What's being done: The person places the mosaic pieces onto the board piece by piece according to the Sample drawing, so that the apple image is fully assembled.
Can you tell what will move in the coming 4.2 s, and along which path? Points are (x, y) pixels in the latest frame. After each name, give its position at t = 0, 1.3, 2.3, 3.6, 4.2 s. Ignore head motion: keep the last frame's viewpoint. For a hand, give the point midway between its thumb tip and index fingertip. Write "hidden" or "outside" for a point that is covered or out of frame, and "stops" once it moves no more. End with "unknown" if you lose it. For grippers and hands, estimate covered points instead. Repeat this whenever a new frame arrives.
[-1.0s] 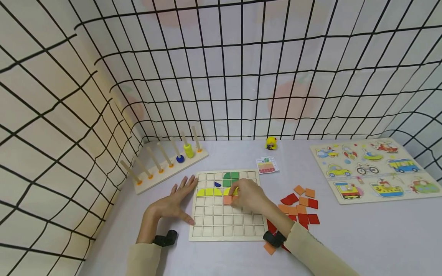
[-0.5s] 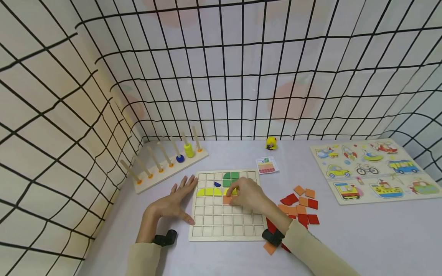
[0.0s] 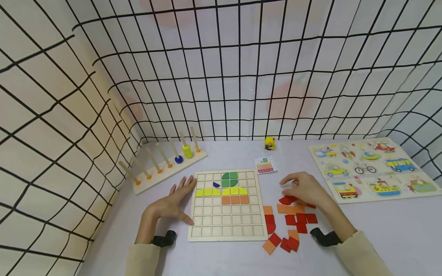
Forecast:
orange square tile: hidden (265, 188) (217, 200) stops
right hand: (283, 188) (270, 189) (222, 201) (313, 192) (306, 194)

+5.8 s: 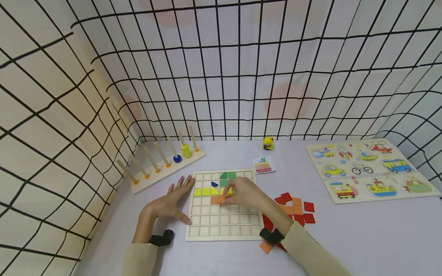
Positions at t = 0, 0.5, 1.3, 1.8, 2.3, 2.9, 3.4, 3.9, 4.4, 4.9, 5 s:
orange square tile: (222, 199) (207, 200) stops
orange square tile: (282, 207) (282, 207) (282, 207) (282, 207) (276, 208) (274, 203) (223, 201) (197, 200) stops
right hand: (227, 200) (213, 201) (211, 199) (267, 192) (277, 208) (277, 204) (228, 202) (203, 201) (201, 201) (242, 190) (256, 192)

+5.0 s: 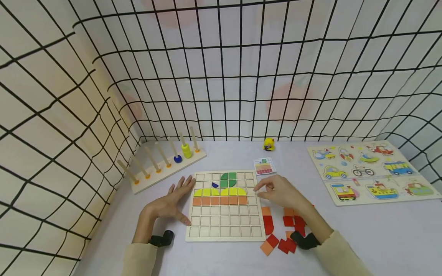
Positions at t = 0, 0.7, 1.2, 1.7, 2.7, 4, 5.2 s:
orange square tile: (267, 211) (266, 212) (270, 204) (251, 205) (243, 210) stops
orange square tile: (298, 203) (298, 203) (298, 203) (298, 203) (298, 203) (298, 203) (252, 205)
right hand: (257, 193) (268, 211) (274, 204) (254, 206) (248, 209) (301, 202) (256, 204)

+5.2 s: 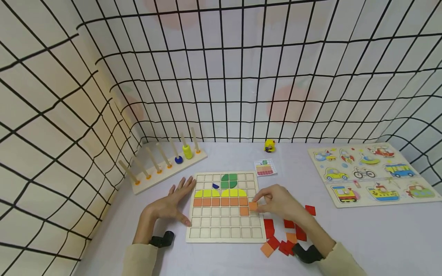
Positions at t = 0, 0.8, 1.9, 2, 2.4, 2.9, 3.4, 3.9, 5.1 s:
orange square tile: (253, 206) (235, 210) stops
orange square tile: (289, 213) (289, 213) (285, 212) (284, 208) (284, 207) (230, 210) (227, 211) stops
orange square tile: (298, 214) (298, 214) (298, 214) (298, 214) (298, 214) (298, 214) (298, 214) (298, 214) (289, 206)
right hand: (256, 205) (238, 210) (284, 211) (284, 208) (286, 207) (235, 211) (230, 212) (228, 211) (291, 206)

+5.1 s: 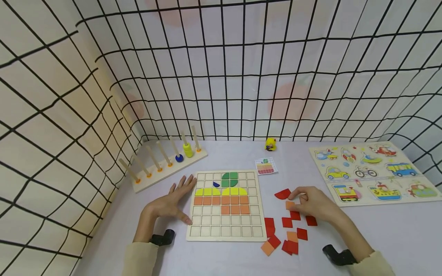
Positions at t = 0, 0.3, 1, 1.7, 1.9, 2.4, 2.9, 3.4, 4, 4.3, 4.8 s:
orange square tile: (290, 205) (289, 207) (285, 203) (258, 201) (227, 207) (215, 210) stops
right hand: (292, 205) (293, 208) (289, 204) (262, 201) (233, 209) (222, 211) (221, 211) (220, 209) (271, 195) (277, 221) (270, 247)

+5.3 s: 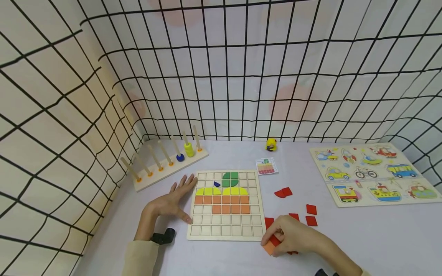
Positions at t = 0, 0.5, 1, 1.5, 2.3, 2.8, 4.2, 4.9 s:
orange square tile: (269, 247) (273, 247) (222, 213) (209, 210) stops
orange square tile: (292, 235) (292, 235) (292, 235) (292, 235) (292, 235) (292, 235) (289, 226) (218, 209)
right hand: (268, 250) (274, 244) (227, 215) (214, 212) (211, 210) (248, 199) (292, 227) (223, 209)

